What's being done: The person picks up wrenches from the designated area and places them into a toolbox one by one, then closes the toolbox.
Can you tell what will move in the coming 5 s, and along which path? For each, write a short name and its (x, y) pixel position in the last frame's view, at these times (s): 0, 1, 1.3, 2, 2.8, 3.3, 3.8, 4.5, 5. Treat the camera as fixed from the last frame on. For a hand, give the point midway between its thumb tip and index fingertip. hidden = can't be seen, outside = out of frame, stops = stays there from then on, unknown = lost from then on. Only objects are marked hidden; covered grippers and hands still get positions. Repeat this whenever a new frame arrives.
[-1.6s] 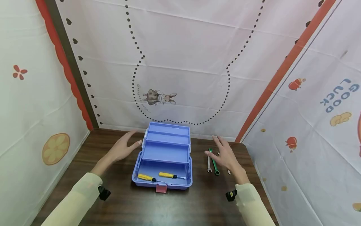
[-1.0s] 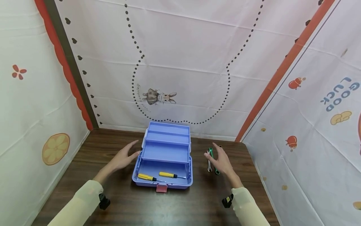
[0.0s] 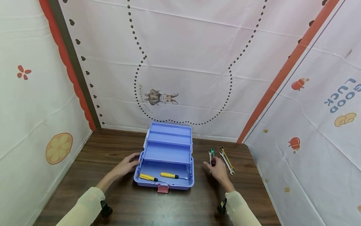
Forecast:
small silver wrench: (210, 161) (205, 161) (205, 162) (205, 163) (205, 161) (203, 148) (181, 150) (171, 155) (170, 158)
right hand: (206, 161) (207, 165) (206, 165) (205, 167) (205, 165) (204, 152) (184, 154) (171, 158) (171, 158)

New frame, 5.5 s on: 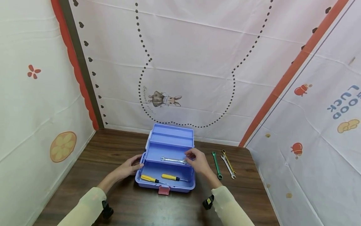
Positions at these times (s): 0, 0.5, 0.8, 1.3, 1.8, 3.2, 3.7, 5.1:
green wrench: (217, 165) (217, 165) (217, 165) (217, 165) (217, 163) (216, 164) (213, 161) (176, 147)
right hand: (183, 157) (203, 158) (211, 160) (217, 166) (216, 168) (216, 170) (213, 166) (179, 152)

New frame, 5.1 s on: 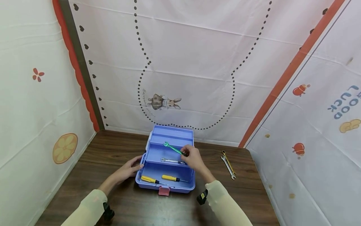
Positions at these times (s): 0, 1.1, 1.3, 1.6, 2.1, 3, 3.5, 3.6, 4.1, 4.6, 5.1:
green wrench: (176, 150) (170, 160) stops
large silver wrench: (228, 168) (228, 168) (228, 168) (228, 168) (228, 168) (228, 168) (223, 170) (223, 170) (223, 170) (220, 172) (219, 173)
right hand: (179, 155) (173, 162) (174, 161) (181, 159) (198, 158) (225, 166) (227, 173) (227, 173) (227, 173) (226, 175) (226, 176)

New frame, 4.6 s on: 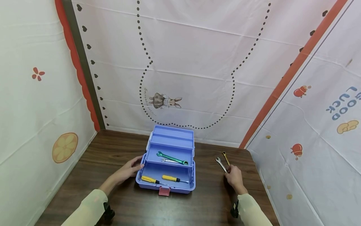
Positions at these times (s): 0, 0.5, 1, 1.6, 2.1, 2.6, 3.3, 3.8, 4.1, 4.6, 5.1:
large silver wrench: (223, 167) (223, 167) (224, 166) (217, 159) (203, 151) (188, 152) (178, 155) stops
right hand: (226, 173) (226, 174) (225, 171) (219, 164) (205, 156) (191, 155) (179, 157) (178, 159) (179, 157) (190, 157) (211, 160)

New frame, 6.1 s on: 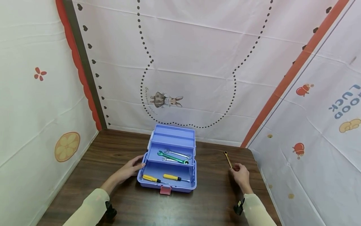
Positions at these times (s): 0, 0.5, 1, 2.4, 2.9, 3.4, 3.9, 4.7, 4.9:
gold wrench: (230, 163) (229, 163) (224, 168) (222, 168) (222, 168) (213, 156) (195, 150) (177, 154) (175, 155)
right hand: (231, 168) (231, 171) (228, 174) (222, 173) (223, 172) (213, 160) (195, 153) (177, 156) (175, 157)

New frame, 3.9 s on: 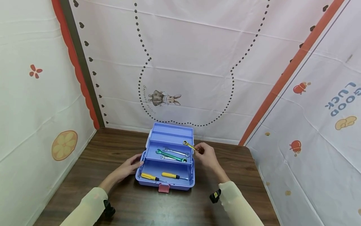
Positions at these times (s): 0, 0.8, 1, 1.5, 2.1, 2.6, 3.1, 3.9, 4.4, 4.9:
gold wrench: (193, 148) (174, 152) (173, 153) (173, 154) (175, 156) stops
right hand: (193, 151) (175, 154) (174, 156) (172, 156) (179, 153) (191, 151) (193, 151) (190, 152) (191, 149) (193, 149)

